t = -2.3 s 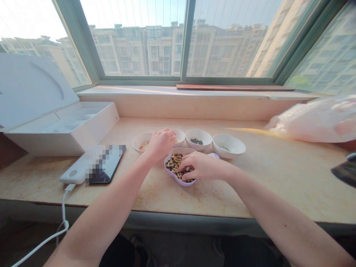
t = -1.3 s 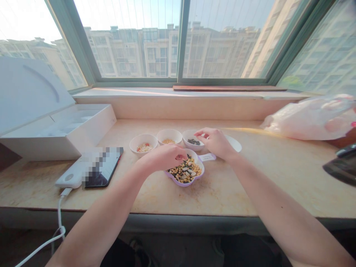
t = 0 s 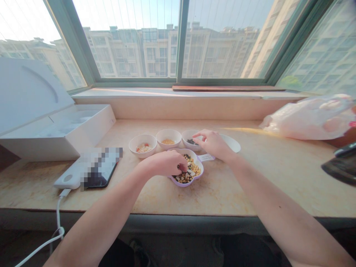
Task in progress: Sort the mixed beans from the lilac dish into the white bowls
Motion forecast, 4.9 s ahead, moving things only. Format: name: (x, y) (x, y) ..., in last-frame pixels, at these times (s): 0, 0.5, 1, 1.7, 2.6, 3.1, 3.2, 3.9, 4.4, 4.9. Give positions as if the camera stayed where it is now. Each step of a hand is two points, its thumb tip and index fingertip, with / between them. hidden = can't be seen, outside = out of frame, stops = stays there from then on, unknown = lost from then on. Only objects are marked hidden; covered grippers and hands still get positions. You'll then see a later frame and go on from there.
black bean: (184, 171) (188, 154) (188, 147) hidden hidden hidden hidden hidden hidden hidden
black bean: hidden hidden hidden hidden (185, 162) (186, 146) (186, 147) (194, 137) hidden hidden
left hand: (178, 171)/(183, 177) (183, 155)/(187, 159) (184, 147)/(188, 148) (178, 174)/(183, 176) (180, 165)/(182, 169) (184, 150)/(185, 152) (185, 152)/(185, 154) (182, 154)/(182, 153) (187, 165)/(193, 170) (185, 160)/(188, 165)
right hand: (194, 139)/(192, 140) (193, 138)/(191, 139) (184, 150)/(184, 155) (198, 136)/(195, 133) (193, 138)/(191, 138) (183, 147)/(184, 155) (183, 148)/(183, 156) (191, 137)/(191, 140) stops

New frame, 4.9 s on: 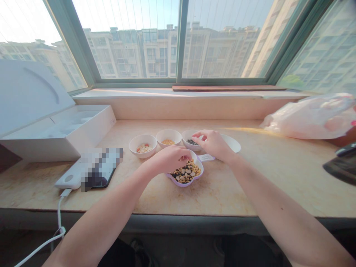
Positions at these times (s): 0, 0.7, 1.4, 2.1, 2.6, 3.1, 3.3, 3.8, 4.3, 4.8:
yellow bean: hidden hidden hidden (177, 159) (184, 145) (170, 139) hidden hidden hidden hidden
left hand: (185, 160)/(188, 165) (148, 145)/(148, 147) (150, 143)/(151, 147) (155, 138)/(157, 138) (183, 147)/(185, 149) (169, 137)/(170, 142) (168, 137)/(168, 143) (169, 137)/(169, 141) (171, 139)/(170, 145) (171, 141)/(172, 146)
right hand: (193, 138)/(192, 140) (177, 176)/(171, 167) (181, 167)/(173, 169) (179, 160)/(170, 153) (180, 144)/(178, 138) (177, 164)/(175, 158) (176, 176)/(177, 164) (180, 169)/(177, 171) (181, 167)/(178, 170) (182, 166)/(175, 168)

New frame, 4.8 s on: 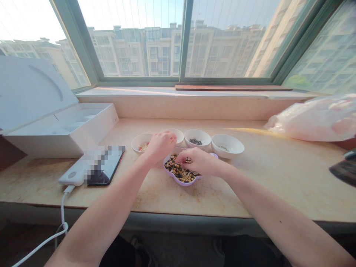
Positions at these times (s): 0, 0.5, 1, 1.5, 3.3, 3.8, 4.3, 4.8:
pale bean: (177, 162) (186, 144) (174, 137) hidden hidden hidden hidden hidden
left hand: (173, 140)/(174, 145) (187, 145)/(188, 148) (173, 136)/(174, 141) (151, 145)/(151, 146) unknown
right hand: (183, 166)/(176, 167) (183, 145)/(187, 144) (182, 153)/(180, 151) (180, 175)/(184, 170) (196, 139)/(194, 139) (195, 140)/(193, 139) (189, 144)/(187, 144) (177, 180)/(170, 166)

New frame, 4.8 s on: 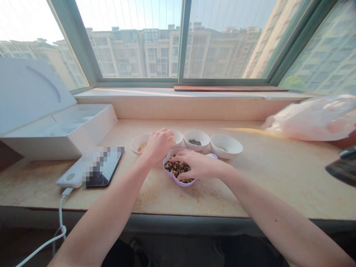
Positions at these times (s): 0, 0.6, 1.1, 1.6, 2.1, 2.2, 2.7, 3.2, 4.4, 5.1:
yellow bean: hidden hidden (179, 167) (184, 146) (177, 139) (173, 139) hidden hidden hidden hidden
pale bean: hidden hidden hidden hidden hidden hidden (184, 164) (187, 144) hidden hidden
left hand: (171, 137)/(173, 138) (174, 141)/(177, 143) (174, 142)/(177, 145) (185, 143)/(182, 152) (176, 139)/(177, 144) (172, 138)/(174, 142) (173, 139)/(176, 140) (186, 145)/(187, 148) (151, 146)/(150, 149) (151, 144)/(150, 147)
right hand: (177, 180)/(170, 167) (181, 169)/(178, 173) (181, 168)/(179, 171) (184, 147)/(183, 149) (183, 156)/(182, 157) (186, 162)/(183, 165) (188, 163)/(185, 169) (185, 146)/(189, 144) unknown

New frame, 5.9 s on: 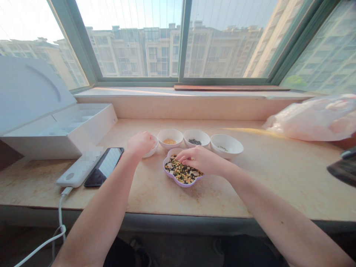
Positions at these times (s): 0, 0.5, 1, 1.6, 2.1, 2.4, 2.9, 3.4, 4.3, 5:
yellow bean: (181, 162) (187, 143) (175, 138) hidden hidden hidden hidden hidden hidden hidden
green bean: hidden hidden hidden hidden hidden hidden (180, 162) (207, 134) (217, 141) hidden
black bean: hidden hidden hidden hidden hidden hidden hidden hidden (187, 168) (187, 150)
left hand: (151, 142)/(150, 145) (187, 144)/(190, 145) (175, 137)/(176, 141) (167, 136)/(168, 140) (168, 137)/(169, 141) (168, 137)/(170, 141) (167, 136)/(170, 137) (186, 165)/(189, 165) (184, 166)/(187, 172) (188, 154)/(186, 154)
right hand: (182, 162)/(175, 164) (184, 143)/(181, 133) (183, 148)/(179, 146) unknown

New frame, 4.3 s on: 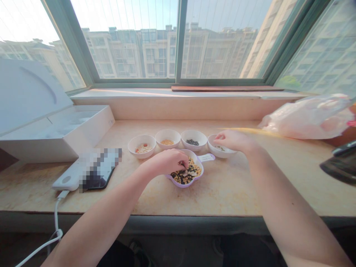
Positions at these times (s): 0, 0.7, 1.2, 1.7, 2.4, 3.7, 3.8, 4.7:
black bean: (185, 168) (185, 151) (185, 144) hidden hidden hidden hidden hidden
left hand: (182, 166)/(185, 172) (186, 154)/(184, 155) (185, 149)/(185, 145) (182, 165)/(187, 171) (180, 151)/(187, 153) (185, 172)/(187, 173) (185, 171)/(187, 174) (153, 138)/(155, 141)
right hand: (215, 144)/(216, 146) (191, 145)/(188, 147) (181, 147)/(184, 154) (197, 137)/(191, 139) (190, 138)/(187, 139) (194, 136)/(192, 134) (193, 137)/(191, 135) (180, 167)/(175, 159)

